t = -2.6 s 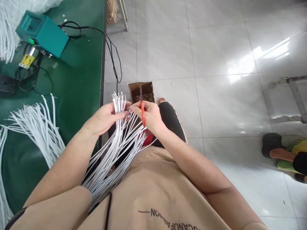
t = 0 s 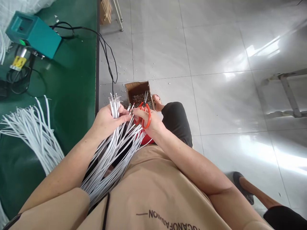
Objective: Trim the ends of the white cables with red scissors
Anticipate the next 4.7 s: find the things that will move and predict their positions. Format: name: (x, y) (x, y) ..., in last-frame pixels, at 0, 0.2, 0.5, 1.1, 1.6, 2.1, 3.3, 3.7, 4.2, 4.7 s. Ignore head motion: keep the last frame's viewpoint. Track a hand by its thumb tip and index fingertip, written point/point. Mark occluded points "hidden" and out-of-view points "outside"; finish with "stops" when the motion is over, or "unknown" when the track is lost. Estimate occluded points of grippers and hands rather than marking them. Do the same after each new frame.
red-handled scissors: (145, 111) (149, 108) (145, 104) (139, 106) (136, 112) (136, 113) (143, 104) (144, 104) (146, 107) (137, 110)
left hand: (132, 116)/(123, 115) (132, 115)/(120, 113) (130, 112)/(129, 108) (126, 110)/(119, 108) (127, 110)/(116, 110) (127, 110)/(117, 109) (129, 112)/(116, 109) (129, 112)/(118, 110) (128, 116)/(126, 100) (130, 114)/(122, 107)
right hand: (132, 110)/(137, 116) (136, 105)/(139, 110) (136, 101)/(133, 102) (127, 105)/(128, 109) (135, 113)/(139, 115) (136, 113)/(139, 116) (129, 101)/(131, 108) (132, 101)/(133, 107) (135, 100)/(134, 103) (127, 107)/(133, 116)

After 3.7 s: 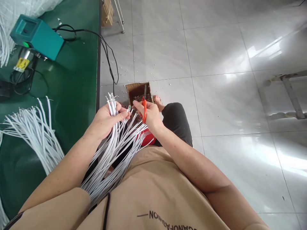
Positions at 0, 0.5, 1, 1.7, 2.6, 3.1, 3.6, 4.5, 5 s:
red-handled scissors: (144, 105) (146, 108) (138, 111) (137, 115) (142, 108) (145, 106) (138, 114) (142, 110) (138, 102)
left hand: (130, 113)/(119, 111) (128, 117)/(127, 101) (130, 115)/(123, 108) (129, 114)/(119, 111) (128, 113)/(117, 112) (130, 113)/(125, 108) (130, 113)/(130, 104) (127, 111)/(127, 103) (127, 108)/(126, 104)
right hand: (132, 102)/(133, 108) (135, 101)/(135, 104) (127, 108)/(134, 117) (136, 116)/(141, 120) (128, 108)/(136, 114) (134, 103)/(135, 110) (140, 112)/(142, 114) (141, 108)/(142, 113) (124, 103)/(127, 106)

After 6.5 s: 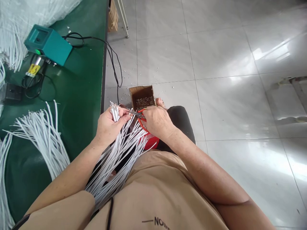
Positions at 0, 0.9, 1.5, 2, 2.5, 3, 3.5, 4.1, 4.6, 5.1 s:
red-handled scissors: (140, 116) (145, 111) (146, 109) (143, 105) (142, 108) (138, 114) (139, 115) (142, 106) (143, 108) (139, 113)
left hand: (129, 116)/(120, 117) (131, 116)/(121, 116) (131, 115)/(130, 112) (132, 118)/(124, 112) (130, 115)/(119, 113) (129, 115)/(120, 113) (128, 114)/(120, 114) (127, 115)/(123, 114) (132, 116)/(120, 117) (130, 114)/(128, 111)
right hand: (142, 118)/(145, 119) (132, 112)/(137, 118) (132, 107)/(134, 110) (128, 103)/(133, 111) (134, 109)/(137, 114) (141, 114)/(142, 116) (141, 116)/(143, 119) (131, 111)/(131, 111) (131, 107)/(134, 112) (140, 115)/(141, 117)

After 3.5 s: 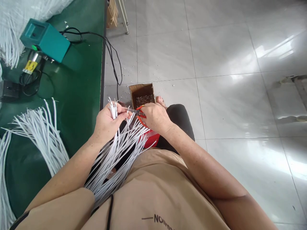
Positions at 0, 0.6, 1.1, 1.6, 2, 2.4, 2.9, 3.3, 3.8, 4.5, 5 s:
red-handled scissors: (139, 113) (142, 104) (143, 106) (139, 112) (140, 112) (139, 108) (133, 102) (137, 102) (135, 110) (135, 112) (140, 103)
left hand: (127, 113)/(120, 112) (127, 113)/(123, 112) (132, 115)/(119, 116) (130, 113)/(128, 110) (131, 113)/(128, 107) (132, 115)/(127, 102) (128, 110)/(125, 107) (129, 111)/(117, 111) stops
right hand: (142, 115)/(143, 117) (131, 109)/(130, 109) (131, 105)/(134, 110) (140, 113)/(141, 116) (145, 110)/(147, 116) (127, 109)/(130, 113) (125, 102)/(131, 107) (120, 104)/(128, 110) (134, 110)/(140, 114) (138, 113)/(140, 115) (129, 107)/(128, 108)

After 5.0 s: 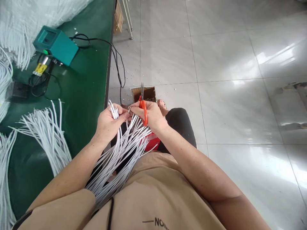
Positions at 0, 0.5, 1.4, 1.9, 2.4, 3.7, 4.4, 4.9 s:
red-handled scissors: (143, 106) (143, 109) (141, 111) (138, 116) (139, 116) (147, 108) (139, 110) (146, 110)
left hand: (130, 113)/(120, 114) (133, 115)/(121, 113) (134, 118)/(125, 113) (131, 116)/(122, 112) (132, 115)/(122, 114) (134, 117)/(131, 114) (135, 117)/(136, 111) (132, 115)/(126, 106)
right hand: (132, 110)/(131, 111) (132, 110)/(131, 112) (130, 112)/(131, 113) (138, 117)/(142, 119) (140, 117)/(143, 120) (140, 105)/(138, 109) (129, 110)/(130, 112) (133, 108)/(139, 116)

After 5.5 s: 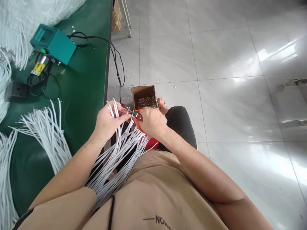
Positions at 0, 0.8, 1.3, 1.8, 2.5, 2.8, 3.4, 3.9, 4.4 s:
red-handled scissors: (136, 116) (138, 115) (144, 108) (146, 110) (140, 114) (140, 114) (139, 114) (141, 110) (144, 103)
left hand: (131, 115)/(121, 110) (130, 114)/(122, 113) (131, 115)/(122, 112) (128, 114)/(122, 115) (131, 113)/(129, 104) (132, 114)/(129, 106) (132, 114)/(130, 106) (133, 115)/(128, 104) (132, 114)/(129, 106)
right hand: (135, 117)/(140, 119) (136, 116)/(142, 119) (133, 111)/(131, 110) (132, 109)/(134, 112) (140, 114)/(142, 116) (145, 112)/(146, 116) (142, 112)/(144, 115) (129, 109)/(134, 114) (131, 100)/(131, 103)

